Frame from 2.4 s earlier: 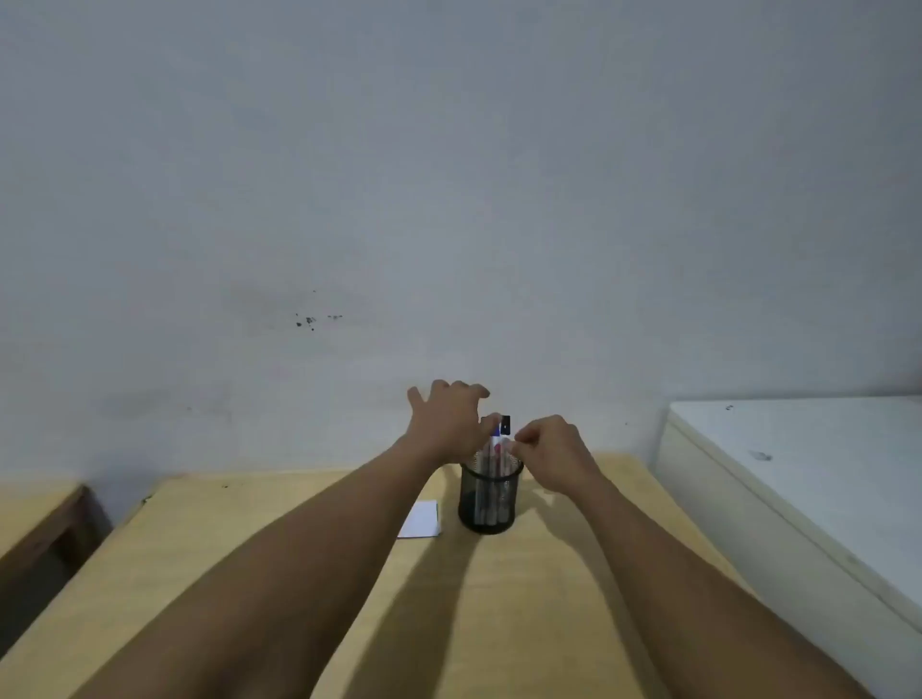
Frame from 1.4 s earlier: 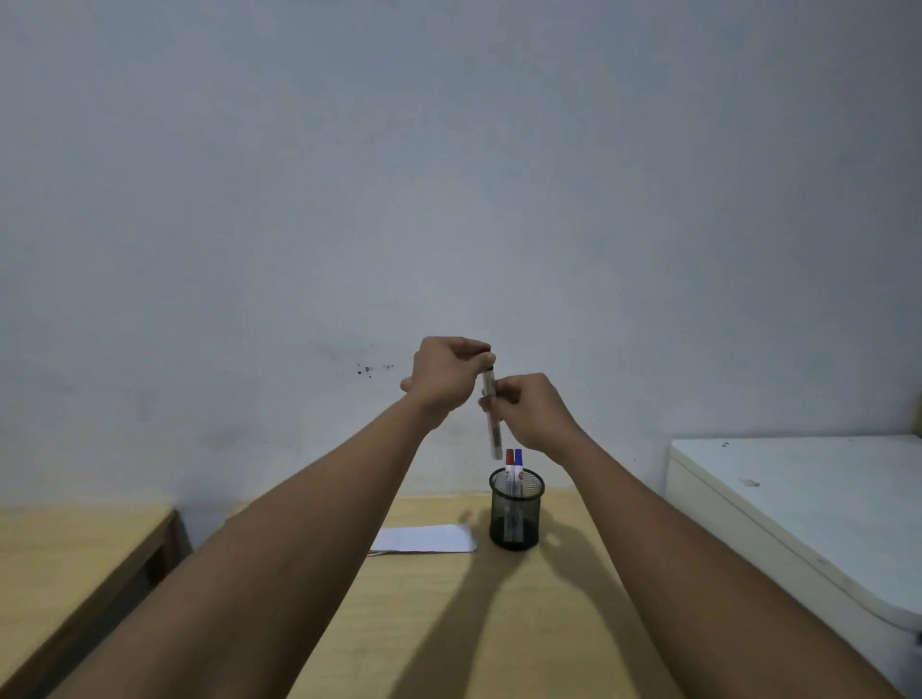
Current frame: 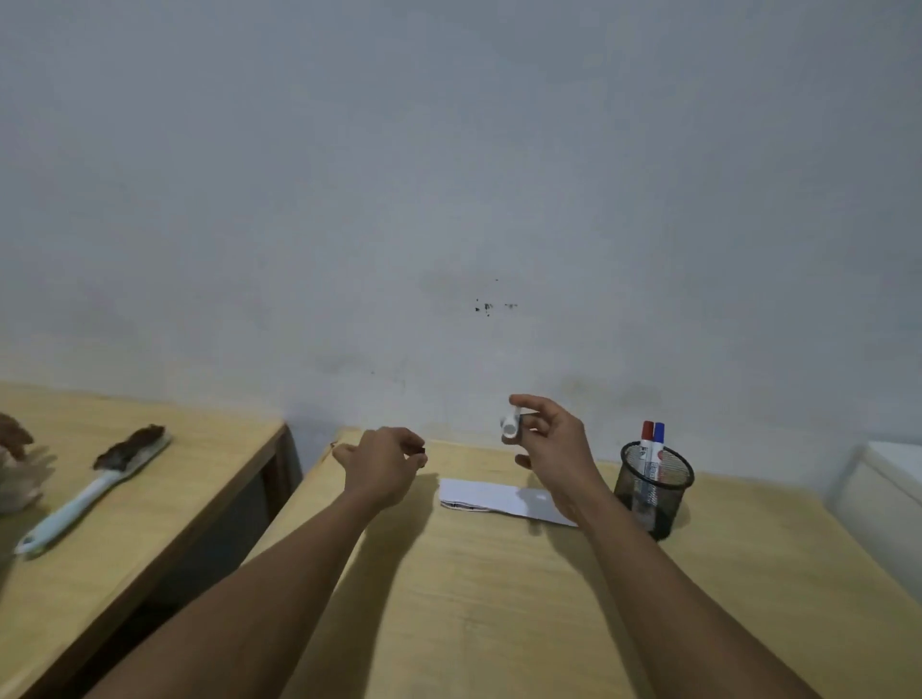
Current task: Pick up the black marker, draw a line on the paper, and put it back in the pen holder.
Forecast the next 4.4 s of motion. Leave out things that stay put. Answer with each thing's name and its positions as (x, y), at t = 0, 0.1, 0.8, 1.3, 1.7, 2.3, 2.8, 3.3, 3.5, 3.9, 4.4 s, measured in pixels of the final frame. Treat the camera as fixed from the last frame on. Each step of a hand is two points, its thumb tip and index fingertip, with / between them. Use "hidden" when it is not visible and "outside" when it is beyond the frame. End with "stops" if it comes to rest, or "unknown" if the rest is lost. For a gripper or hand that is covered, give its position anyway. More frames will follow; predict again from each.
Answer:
black marker: (511, 424) (519, 418) (494, 433) (486, 456) (483, 456) (484, 456) (494, 449) (522, 428) (531, 434) (606, 382) (775, 324)
black marker cap: (421, 451) (420, 464) (422, 472) (423, 478) (423, 478) (423, 478) (423, 478) (423, 478) (423, 476) (497, 395) (648, 348)
left hand: (423, 447)/(423, 442) (421, 460)/(422, 456) (449, 508)/(447, 495) (452, 521)/(444, 493) (458, 529)/(445, 491) (459, 530)/(444, 500) (459, 529)/(444, 494) (437, 471)/(421, 440) (425, 473)/(430, 472) (485, 391)/(498, 393) (627, 344)/(634, 347)
right hand: (510, 426)/(506, 402) (501, 427)/(500, 417) (468, 445)/(470, 452) (459, 464)/(457, 472) (456, 463)/(452, 471) (456, 464)/(454, 481) (467, 454)/(463, 463) (492, 429)/(487, 434) (500, 436)/(496, 442) (563, 385)/(561, 383) (692, 326)/(676, 336)

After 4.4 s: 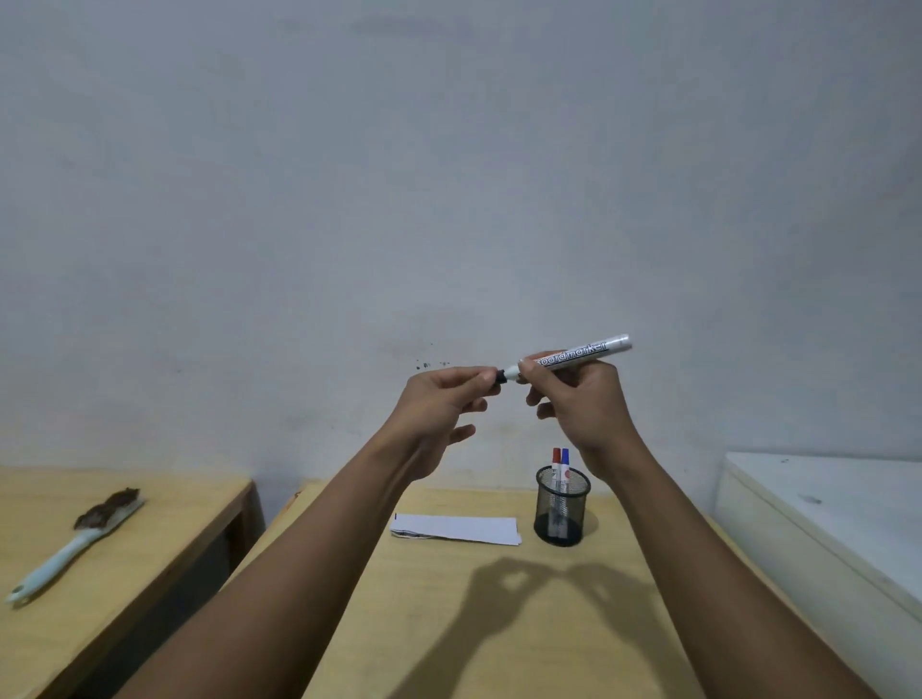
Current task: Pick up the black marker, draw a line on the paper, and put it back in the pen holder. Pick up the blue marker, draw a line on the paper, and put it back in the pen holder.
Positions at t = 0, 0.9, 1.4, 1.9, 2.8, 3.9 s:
black marker: (565, 357) (571, 435) (578, 469) (573, 489) (566, 494) (566, 494)
blue marker: (563, 493) (563, 493) (563, 493) (563, 490) (567, 381) (463, 475)
black marker cap: (500, 376) (571, 392) (582, 437) (576, 456) hidden (564, 455)
blue marker cap: (565, 455) (565, 455) (565, 455) (566, 456) (513, 375) (375, 495)
left hand: (492, 376)/(499, 378) (585, 384)/(574, 375) (565, 442)/(560, 435) (566, 443)/(565, 449) (512, 369)/(512, 373) (377, 493)/(378, 489)
right hand: (525, 362)/(518, 368) (570, 419)/(575, 418) (578, 458)/(578, 422) (576, 460)/(573, 437) (538, 374)/(539, 370) (438, 479)/(441, 484)

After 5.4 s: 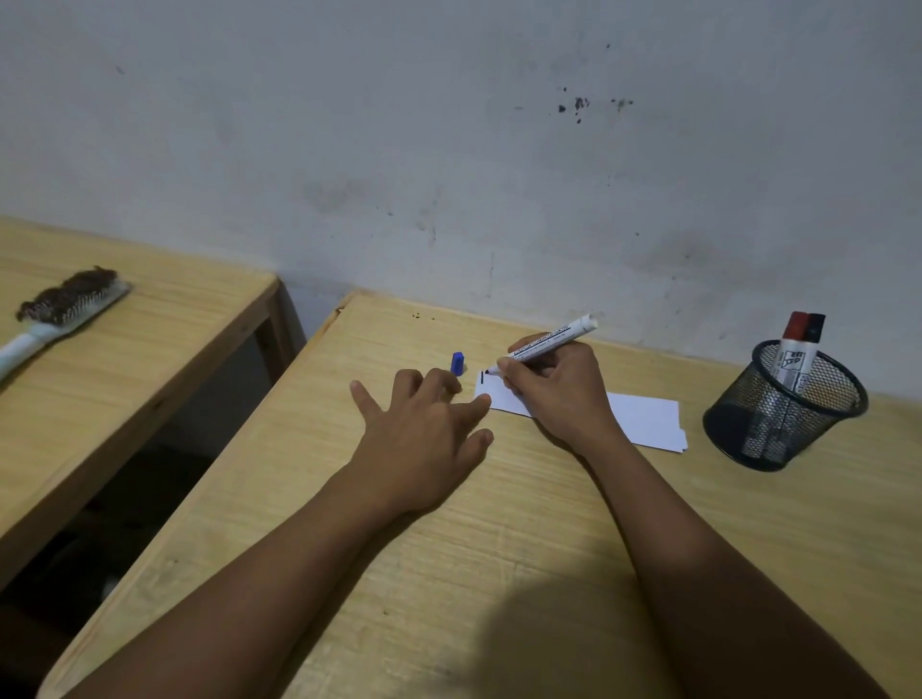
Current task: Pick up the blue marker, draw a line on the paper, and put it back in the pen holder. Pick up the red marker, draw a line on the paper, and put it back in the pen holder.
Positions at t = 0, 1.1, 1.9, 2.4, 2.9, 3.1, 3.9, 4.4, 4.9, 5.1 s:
blue marker: (545, 343) (593, 317) (772, 287) hidden hidden outside (877, 346) (811, 393) (794, 392) (794, 392)
red marker: (777, 383) (777, 383) (777, 383) (777, 383) (777, 383) (777, 383) (777, 383) (783, 388) outside outside
blue marker cap: (457, 363) (457, 363) (525, 294) outside hidden outside (917, 291) (839, 333) (809, 329) (809, 329)
red marker cap: (797, 326) (797, 326) (797, 326) (797, 326) (797, 326) (797, 326) (797, 326) (807, 324) (916, 141) outside
left hand: (490, 424)/(487, 395) (498, 416)/(485, 368) (513, 272)/(523, 274) outside unknown
right hand: (503, 359)/(509, 355) (545, 324)/(550, 322) (695, 292)/(699, 289) outside unknown

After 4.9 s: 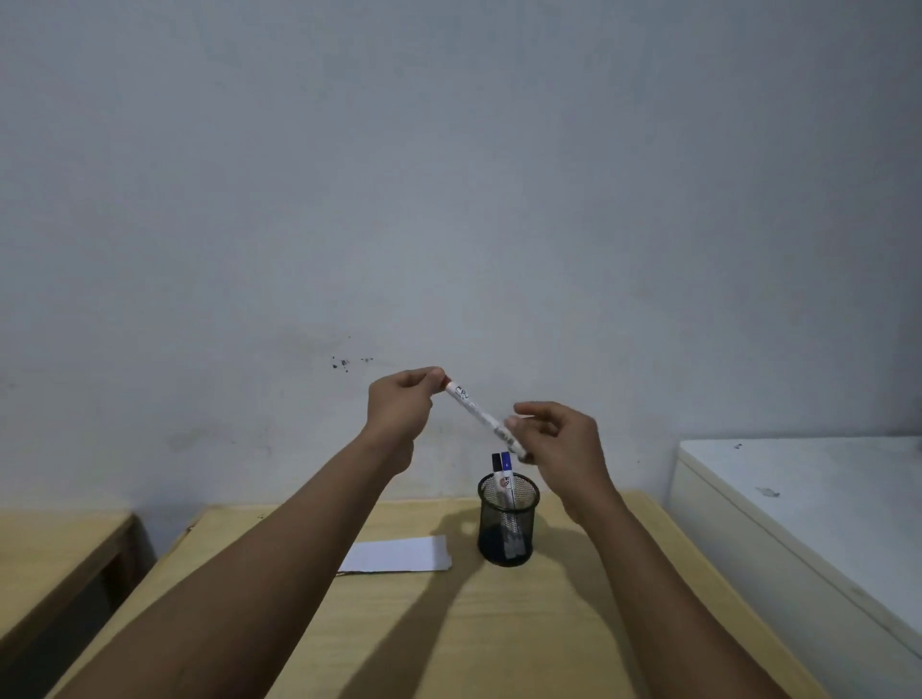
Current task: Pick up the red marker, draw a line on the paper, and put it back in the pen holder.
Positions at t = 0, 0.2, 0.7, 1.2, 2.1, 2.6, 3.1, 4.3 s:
red marker: (481, 414) (490, 396) (506, 413) (478, 432) (371, 513) (351, 502) (356, 511) (354, 515)
red marker cap: (444, 382) (438, 375) (433, 390) (401, 404) (286, 535) stops
left hand: (442, 371)/(449, 377) (437, 362)/(441, 377) (434, 370)/(441, 389) (400, 382)/(400, 401) (282, 525)/(287, 523) (296, 539)/(269, 531) (298, 558)/(298, 553) (304, 557)/(301, 560)
right hand: (509, 418)/(513, 409) (532, 373)/(531, 379) (446, 397)/(452, 386) (423, 427)/(425, 413) (332, 520)/(337, 517) (321, 505)/(321, 524) (323, 512)/(327, 531) (317, 526)/(319, 537)

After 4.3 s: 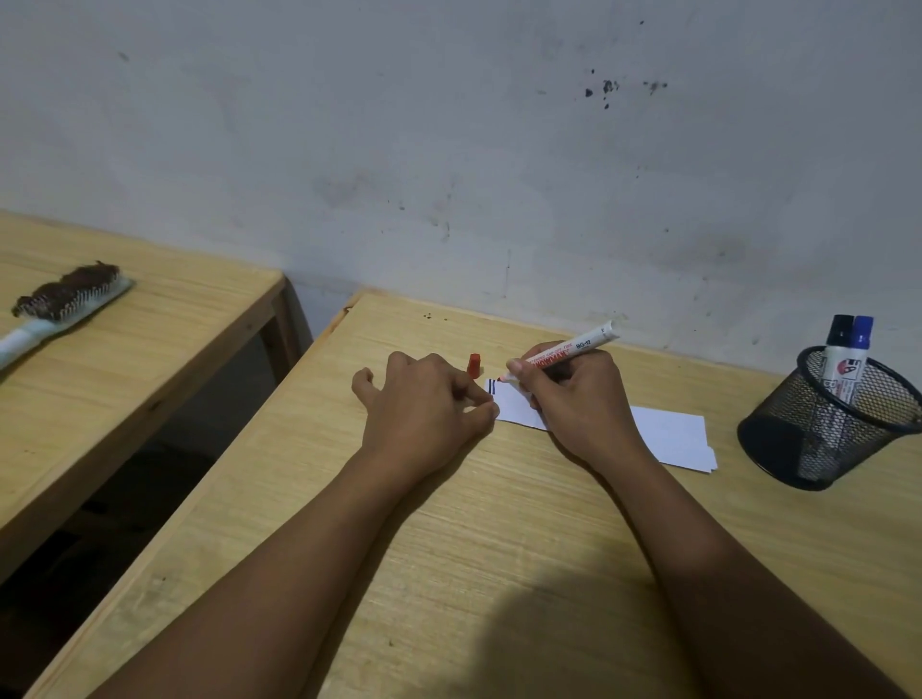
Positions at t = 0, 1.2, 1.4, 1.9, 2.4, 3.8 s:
red marker: (562, 352) (567, 354) (583, 350) (641, 321) outside outside
red marker cap: (474, 365) (474, 365) (474, 365) (472, 358) (764, 208) outside
left hand: (497, 392)/(488, 392) (495, 393)/(485, 390) (497, 393)/(479, 384) (482, 343)/(486, 345) (801, 156)/(769, 185) outside
right hand: (514, 354)/(513, 369) (518, 359)/(519, 379) (530, 351)/(532, 363) (584, 311)/(582, 323) outside outside

